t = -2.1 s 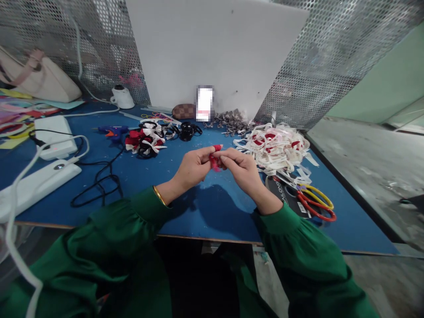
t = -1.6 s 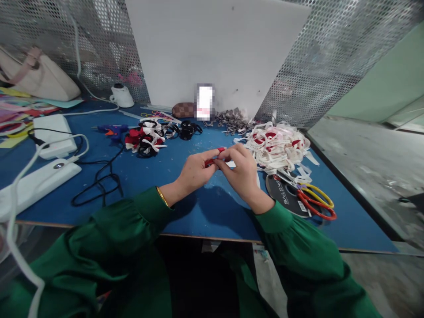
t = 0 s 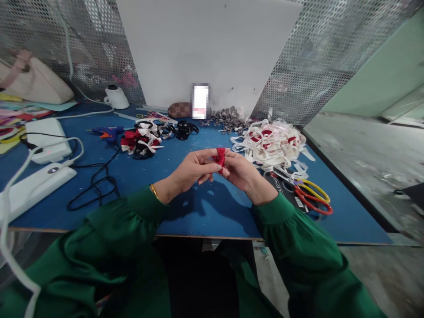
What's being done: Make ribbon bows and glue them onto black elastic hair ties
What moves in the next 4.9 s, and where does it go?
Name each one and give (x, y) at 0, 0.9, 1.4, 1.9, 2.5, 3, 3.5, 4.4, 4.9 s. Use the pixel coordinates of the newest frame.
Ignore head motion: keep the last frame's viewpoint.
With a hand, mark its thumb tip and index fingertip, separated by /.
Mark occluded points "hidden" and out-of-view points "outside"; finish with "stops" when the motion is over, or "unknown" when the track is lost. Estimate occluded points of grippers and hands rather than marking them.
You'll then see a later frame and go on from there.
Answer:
red ribbon: (221, 158) (211, 147) (219, 157) (219, 162) (217, 163) (217, 166) (212, 159) (218, 160) (216, 152)
left hand: (222, 168)/(229, 151) (214, 152)/(215, 136) (219, 164)/(223, 151) (221, 159)/(224, 157) (209, 139)/(224, 161) (209, 141)/(224, 163) (216, 152)/(214, 159) (217, 155)/(212, 165) (218, 153)/(213, 162)
right hand: (217, 159)/(216, 155) (221, 154)/(226, 165) (230, 144)/(234, 161) (226, 151)/(224, 154) (218, 162)/(215, 166) (213, 164)/(217, 169) (218, 151)/(223, 157) (221, 148)/(226, 156) (218, 150)/(217, 155)

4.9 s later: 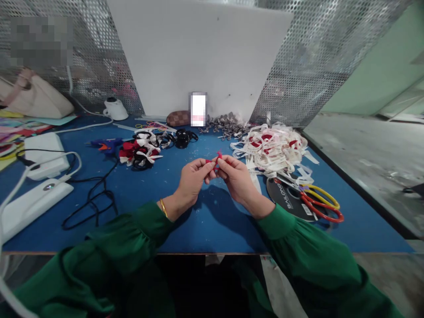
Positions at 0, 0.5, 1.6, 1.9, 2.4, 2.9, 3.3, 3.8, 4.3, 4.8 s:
left hand: (219, 163)/(213, 172) (216, 163)/(215, 172) (219, 165)/(214, 173) (222, 171)/(217, 174) (216, 164)/(212, 168) (214, 164)/(209, 168) (215, 169)/(212, 170) stops
right hand: (218, 159)/(218, 164) (218, 160)/(219, 167) (219, 162)/(225, 168) (221, 158)/(222, 167) (219, 167)/(223, 175) (217, 164)/(221, 166) (216, 165)/(217, 167) (217, 165)/(222, 164) (216, 167)/(214, 170) (221, 169)/(216, 168)

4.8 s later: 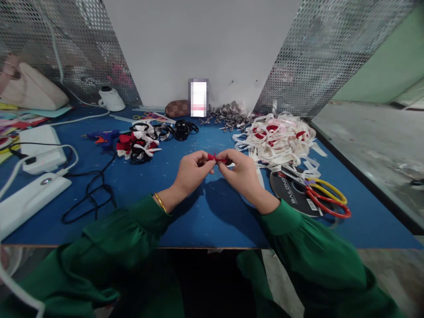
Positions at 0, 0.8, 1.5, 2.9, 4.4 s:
left hand: (217, 161)/(214, 165) (216, 164)/(215, 162) (215, 161)/(217, 162) (220, 164)/(221, 158) (217, 163)/(217, 163)

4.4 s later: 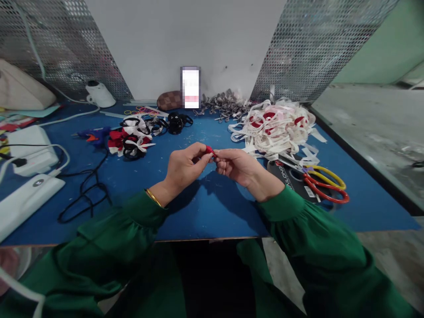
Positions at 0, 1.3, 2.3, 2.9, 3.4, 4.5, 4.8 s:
red ribbon: (210, 152) (209, 153) (211, 149) (202, 149) (206, 151) (206, 152) (203, 153)
left hand: (210, 155)/(210, 155) (209, 151)/(209, 155) (213, 152)/(216, 154) (200, 140)/(209, 142) (207, 144)/(212, 149) (209, 147)/(214, 148) (204, 144)/(211, 147)
right hand: (213, 153)/(217, 155) (210, 154)/(214, 157) (210, 152)/(215, 157) (210, 151)/(214, 157) (206, 151)/(210, 160) (209, 152)/(209, 160) (210, 155)/(210, 165)

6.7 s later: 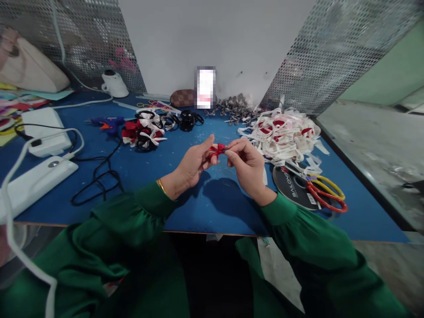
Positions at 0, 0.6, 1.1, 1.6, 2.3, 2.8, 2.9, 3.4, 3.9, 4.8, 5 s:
left hand: (218, 135)/(219, 156) (223, 144)/(223, 156) (220, 136)/(227, 152) (224, 140)/(229, 151) (223, 144)/(224, 155) (223, 146)/(223, 155) (221, 145)/(224, 154) (222, 149)/(225, 151) (223, 150)/(222, 151) (222, 149)/(217, 155) (226, 148)/(213, 153)
right hand: (227, 150)/(231, 156) (224, 158)/(227, 163) (232, 142)/(235, 149) (223, 148)/(226, 157) (225, 147)/(228, 153) (224, 148)/(228, 157) (226, 146)/(229, 154) (227, 147)/(227, 155) (226, 148)/(225, 155) (223, 150)/(224, 156) (225, 147)/(225, 153)

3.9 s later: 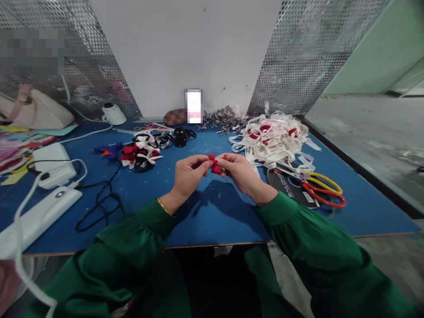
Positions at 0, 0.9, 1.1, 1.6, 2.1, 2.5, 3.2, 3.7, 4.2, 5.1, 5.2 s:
red ribbon: (214, 164) (212, 166) (213, 163) (213, 162) (213, 163) (213, 162) (210, 162) stops
left hand: (213, 162)/(212, 162) (211, 161)/(208, 167) (214, 159)/(204, 166) (212, 160)/(211, 171) (209, 159)/(207, 173) (210, 159)/(208, 173) (215, 160)/(214, 165) (214, 161)/(211, 167) (211, 159)/(208, 159) (214, 162)/(213, 161) (214, 162)/(213, 160)
right hand: (214, 160)/(216, 165) (212, 162)/(215, 167) (214, 159)/(215, 164) (217, 158)/(217, 165) (219, 157)/(221, 163) (219, 157)/(221, 163) (217, 159)/(217, 164) (215, 165)/(217, 171) (214, 162)/(214, 167) (212, 165)/(212, 169) (207, 171)/(212, 169)

